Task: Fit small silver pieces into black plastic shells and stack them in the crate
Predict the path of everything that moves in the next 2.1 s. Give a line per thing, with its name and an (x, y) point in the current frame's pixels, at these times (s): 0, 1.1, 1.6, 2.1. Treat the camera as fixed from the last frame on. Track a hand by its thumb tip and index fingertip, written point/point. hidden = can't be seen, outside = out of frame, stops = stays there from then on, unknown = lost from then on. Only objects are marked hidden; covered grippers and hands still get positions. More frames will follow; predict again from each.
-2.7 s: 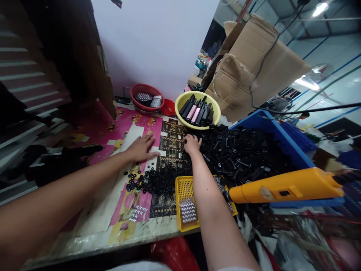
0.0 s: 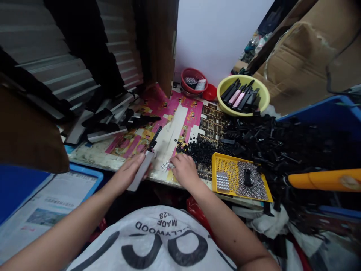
long silver and black plastic shell: (144, 163) (157, 170) (157, 173) (146, 177)
left hand: (145, 156)/(151, 157) (160, 164)/(166, 163) (164, 169)/(166, 166) (154, 158)/(162, 159)
right hand: (174, 166)/(171, 163) (168, 154)/(170, 155) (171, 157)/(169, 151) (195, 137)/(194, 137)

